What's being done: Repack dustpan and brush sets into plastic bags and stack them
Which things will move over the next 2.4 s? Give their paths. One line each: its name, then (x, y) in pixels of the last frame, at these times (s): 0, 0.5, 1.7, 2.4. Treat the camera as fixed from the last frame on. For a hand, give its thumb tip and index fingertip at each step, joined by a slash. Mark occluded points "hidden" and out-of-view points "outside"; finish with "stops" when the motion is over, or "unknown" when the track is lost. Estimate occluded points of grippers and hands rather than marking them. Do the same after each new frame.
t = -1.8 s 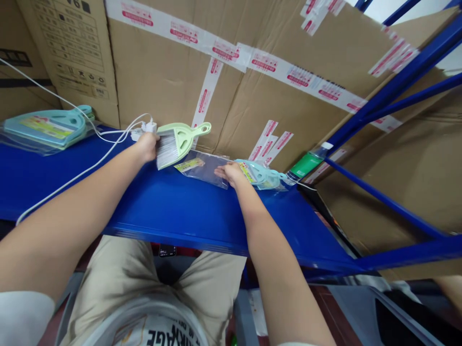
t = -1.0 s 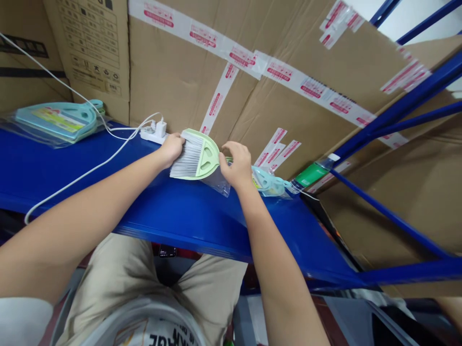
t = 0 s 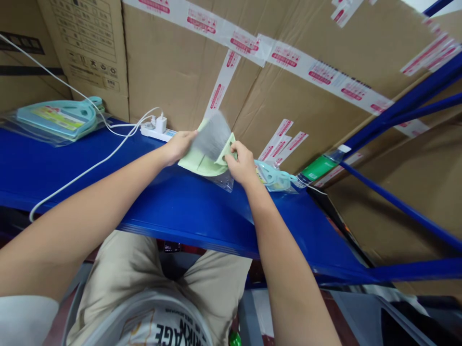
light green dustpan: (204, 158) (204, 161) (203, 164) (196, 165)
light green brush with grey bristles: (222, 147) (263, 138) (229, 165) (223, 164)
left hand: (198, 133)/(206, 142) (190, 150)/(191, 154) (190, 159)/(191, 155) (184, 156)/(188, 153)
right hand: (226, 154)/(227, 154) (255, 147)/(254, 147) (233, 165)/(231, 167) (228, 166)/(225, 169)

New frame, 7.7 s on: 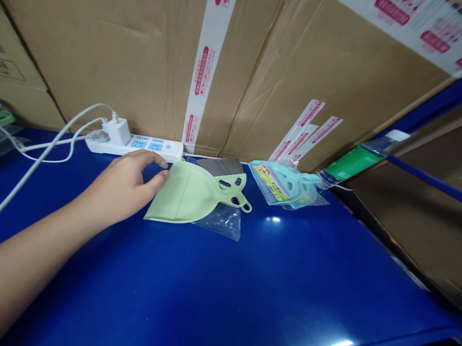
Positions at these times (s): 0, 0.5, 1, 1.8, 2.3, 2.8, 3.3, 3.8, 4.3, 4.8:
light green dustpan: (188, 193) (188, 193) (188, 193) (183, 195) (186, 193) (185, 193) (182, 198) (176, 201) (182, 199) (180, 199)
light green brush with grey bristles: (227, 179) (227, 179) (227, 179) (227, 178) (235, 178) (243, 176) (248, 164) (195, 186) (192, 191) (192, 191)
left hand: (167, 173)/(168, 170) (164, 172)/(165, 174) (156, 167)/(161, 169) (165, 169)/(171, 167) (174, 180)/(176, 178) (173, 180)/(176, 178) (174, 155)/(177, 161) (177, 174)/(179, 156) (170, 184)/(172, 166) (168, 183)/(171, 168)

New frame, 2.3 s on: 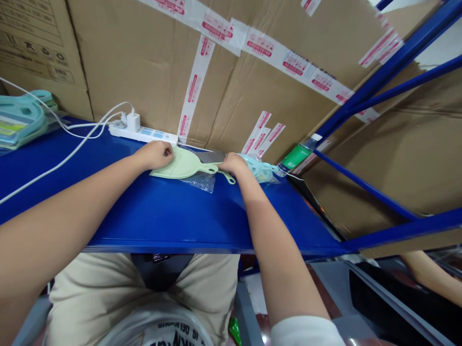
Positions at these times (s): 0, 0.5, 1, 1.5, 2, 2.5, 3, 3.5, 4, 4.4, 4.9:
light green dustpan: (180, 164) (179, 164) (177, 165) (173, 168) (177, 168) (176, 166) (176, 166) (176, 166) (182, 138) (151, 132) (150, 134)
light green brush with grey bristles: (215, 162) (221, 160) (219, 144) (186, 158) (184, 165) (184, 165) (183, 166) (184, 165) (190, 140) (160, 135) (159, 138)
clear plastic bag: (201, 180) (201, 180) (201, 180) (201, 180) (201, 180) (201, 180) (201, 180) (201, 180) (201, 180) (201, 180) (193, 171)
left hand: (171, 158)/(173, 158) (171, 158)/(172, 158) (173, 139)/(174, 146) (174, 152)/(175, 143) (169, 159)/(170, 150) (168, 158)/(169, 151) (169, 156)/(170, 149) (168, 155)/(166, 152) (181, 136)/(184, 139) (155, 136)/(153, 129) (153, 137)/(150, 133)
right hand: (216, 170)/(220, 166) (224, 165)/(227, 160) (221, 153)/(227, 149) (196, 164)/(198, 159) (203, 167)/(204, 165) (199, 168)/(200, 172) (198, 170)/(199, 172) (199, 168)/(200, 171) (203, 145)/(207, 148) (216, 164)/(219, 169) (216, 167)/(217, 167)

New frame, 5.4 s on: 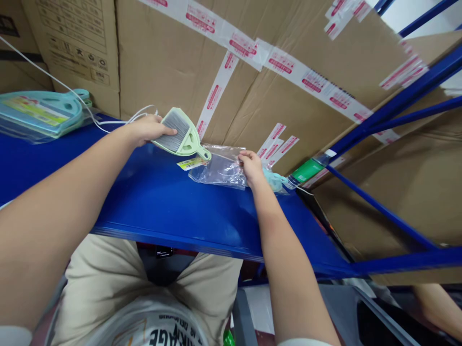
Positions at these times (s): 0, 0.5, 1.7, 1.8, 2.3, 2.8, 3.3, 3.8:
light green dustpan: (178, 135) (184, 131) (194, 131) (195, 134) (200, 143) (204, 144) (208, 143) (212, 141)
light green brush with grey bristles: (184, 137) (190, 134) (199, 133) (200, 135) (204, 144) (208, 145) (212, 144) (216, 142)
clear plastic bag: (219, 167) (219, 163) (216, 148) (215, 148) (213, 152) (211, 151) (211, 147) (211, 144)
left hand: (177, 135)/(175, 133) (183, 134)/(183, 129) (190, 129)/(186, 128) (190, 131)/(188, 131) (191, 136)/(189, 137) (187, 135)/(187, 137) (189, 140)/(188, 136) (189, 141)/(190, 135)
right hand: (236, 158)/(238, 154) (238, 153)/(239, 150) (231, 147)/(234, 153) (227, 148)/(232, 154) (230, 152)/(232, 154) (231, 155)/(235, 155) (237, 155)/(239, 153) (239, 153)/(243, 151)

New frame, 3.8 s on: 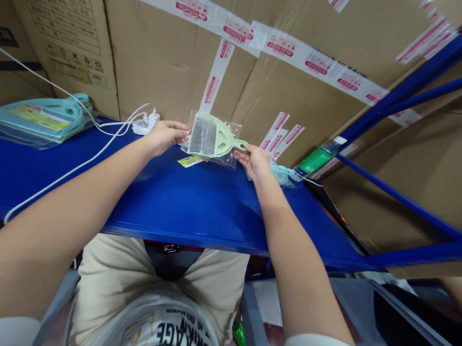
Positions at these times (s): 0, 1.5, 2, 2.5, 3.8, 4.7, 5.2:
light green dustpan: (212, 136) (204, 165) (203, 165) (203, 165) (236, 144) (232, 158) (217, 165)
light green brush with grey bristles: (216, 137) (208, 164) (207, 165) (207, 165) (240, 146) (236, 159) (222, 166)
clear plastic bag: (210, 139) (200, 165) (199, 166) (199, 166) (231, 143) (227, 158) (214, 165)
yellow label card: (192, 161) (192, 161) (192, 161) (192, 161) (199, 158) (198, 159) (188, 132)
left hand: (188, 138)/(188, 131) (177, 160)/(177, 142) (175, 159)/(175, 144) (178, 159)/(177, 144) (193, 162)/(189, 153) (184, 167)/(192, 158) (181, 138)/(182, 130)
right hand: (241, 147)/(244, 145) (235, 164)/(233, 161) unknown

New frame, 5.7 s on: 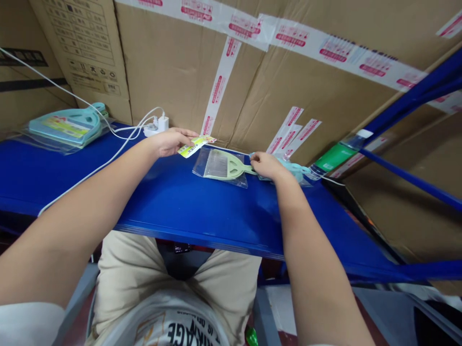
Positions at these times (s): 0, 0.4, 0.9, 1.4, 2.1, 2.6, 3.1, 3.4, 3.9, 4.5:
clear plastic bag: (219, 165) (209, 165) (209, 165) (209, 165) (209, 165) (216, 168) (218, 172) (220, 173) (219, 173) (209, 173)
yellow label card: (196, 145) (188, 149) (189, 149) (190, 148) (191, 149) (199, 159) (194, 155) (196, 162) (191, 156) (193, 152)
left hand: (194, 149)/(201, 137) (189, 151)/(203, 143) (193, 150)/(204, 144) (194, 148)/(203, 142) (199, 146)/(204, 142) (211, 157)/(213, 153) (207, 152)/(209, 151) (207, 160)/(209, 162) (203, 154)/(204, 153) (198, 148)/(204, 142)
right hand: (251, 162)/(245, 163) (214, 165)/(201, 161) (209, 165)/(204, 166) (209, 165)/(203, 167) (234, 153)/(231, 148) (248, 175)/(240, 172) unknown

